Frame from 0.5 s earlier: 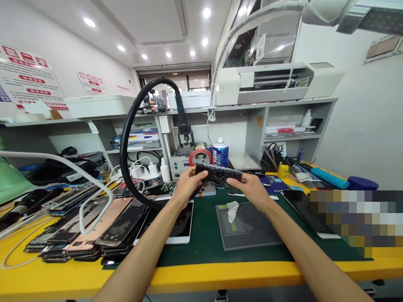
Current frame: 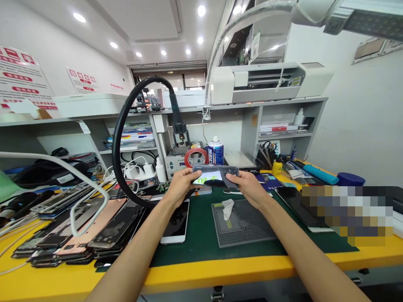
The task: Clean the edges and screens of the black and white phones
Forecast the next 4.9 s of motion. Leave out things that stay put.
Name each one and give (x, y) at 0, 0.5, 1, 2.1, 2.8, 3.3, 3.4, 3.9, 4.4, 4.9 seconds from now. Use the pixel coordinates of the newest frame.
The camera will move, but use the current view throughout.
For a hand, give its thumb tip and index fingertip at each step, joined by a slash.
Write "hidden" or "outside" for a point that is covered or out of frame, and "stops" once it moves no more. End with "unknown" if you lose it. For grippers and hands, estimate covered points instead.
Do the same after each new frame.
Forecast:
black smartphone: (215, 175) (217, 174) (219, 173) (219, 176) (223, 175) (225, 176) (224, 177) (222, 176) (218, 176) (216, 176)
left hand: (203, 171)/(200, 175) (203, 171)/(201, 176) (206, 173)/(206, 178) (212, 178)/(203, 182) (210, 180)/(209, 176) (211, 180)/(205, 182) (212, 182)/(208, 182) (214, 186)/(210, 177) (214, 186)/(205, 174) (215, 186)/(200, 171)
right hand: (227, 174)/(223, 175) (234, 166)/(228, 170) (233, 166)/(230, 169) (231, 169)/(229, 169) (234, 167)/(234, 171) (235, 168)/(238, 172) (235, 168)/(238, 171) (233, 168)/(234, 169) (229, 170)/(230, 171) (228, 170)/(229, 172)

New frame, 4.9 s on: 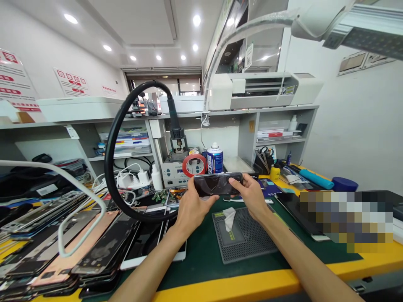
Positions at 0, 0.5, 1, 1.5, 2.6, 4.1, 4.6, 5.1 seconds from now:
left hand: (217, 195)/(200, 179) (217, 194)/(204, 181) (213, 190)/(205, 184) (208, 181)/(206, 183) (204, 182)/(201, 189) stops
right hand: (230, 179)/(231, 180) (231, 178)/(232, 180) (232, 178)/(234, 180) (232, 182)/(235, 178) (229, 185)/(232, 184) (232, 183)/(230, 182) (234, 178)/(228, 181) (240, 176)/(230, 182)

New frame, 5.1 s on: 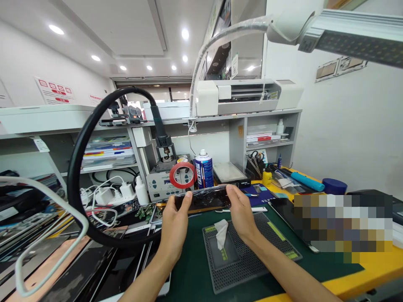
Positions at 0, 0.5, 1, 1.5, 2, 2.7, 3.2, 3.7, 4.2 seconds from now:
black smartphone: (203, 200) (206, 201) (226, 206) (231, 205) (233, 204) (234, 202) (237, 223) (223, 223) (195, 191)
right hand: (229, 185)/(219, 191) (228, 184)/(220, 184) (244, 175)/(239, 173) (246, 174)/(243, 172) (249, 173)/(245, 171) (254, 175)/(249, 171) (236, 182)/(232, 181) (227, 185)/(223, 179) (209, 220)/(204, 202)

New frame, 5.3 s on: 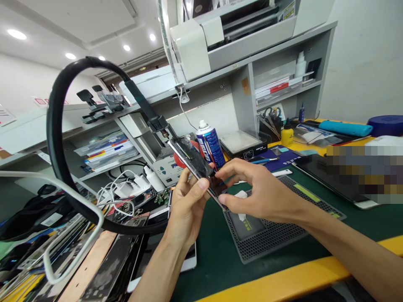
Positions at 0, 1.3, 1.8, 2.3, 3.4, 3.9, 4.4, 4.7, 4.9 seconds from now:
left hand: (206, 178)/(203, 163) (213, 178)/(205, 164) (211, 177)/(203, 164) (211, 176)/(204, 164) (210, 174)/(200, 165) (211, 174)/(192, 164) stops
right hand: (221, 198)/(217, 179) (228, 198)/(226, 194) (226, 197)/(225, 196) (226, 198)/(226, 197) (224, 193)/(223, 193) (225, 194)/(217, 193) (226, 190)/(218, 193) stops

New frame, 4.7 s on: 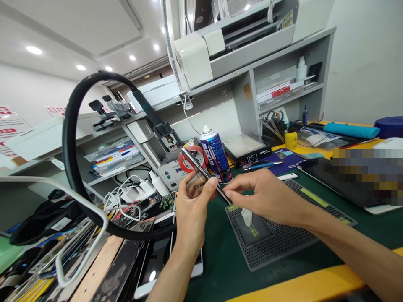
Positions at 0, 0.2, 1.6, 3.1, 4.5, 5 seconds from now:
left hand: (215, 176)/(197, 171) (215, 176)/(198, 171) (212, 176)/(203, 172) (190, 176)/(216, 169) (188, 177)/(209, 168) (189, 178)/(207, 169)
right hand: (231, 195)/(225, 199) (231, 194)/(225, 199) (228, 193)/(221, 198) (244, 177)/(246, 190) (216, 208)/(214, 168) (248, 164)/(242, 159)

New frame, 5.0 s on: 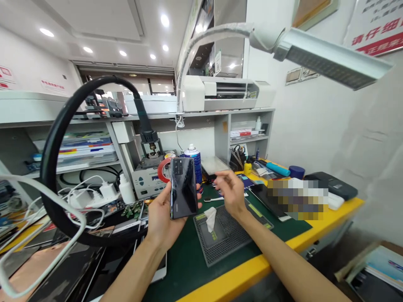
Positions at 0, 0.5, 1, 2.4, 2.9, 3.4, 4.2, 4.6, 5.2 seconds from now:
black smartphone: (184, 187) (180, 190) (183, 193) (196, 208) (197, 208) (198, 207) (195, 205) stops
white toothbrush: (220, 199) (220, 200) (229, 186) (213, 194) (217, 188) (217, 188) (218, 189) (217, 190) (215, 195)
left hand: (174, 184)/(190, 179) (172, 185)/(188, 180) (176, 184)/(192, 183) (186, 188)/(204, 196) (188, 188)/(206, 198) (188, 188)/(205, 197) (185, 186)/(202, 193) stops
right hand: (220, 180)/(216, 176) (225, 200)/(224, 201) (223, 184)/(222, 184) (214, 196)/(209, 192) (216, 190)/(212, 186) (216, 189)/(212, 185) (216, 189)/(213, 186) (215, 191)/(212, 188) (215, 197)/(210, 196)

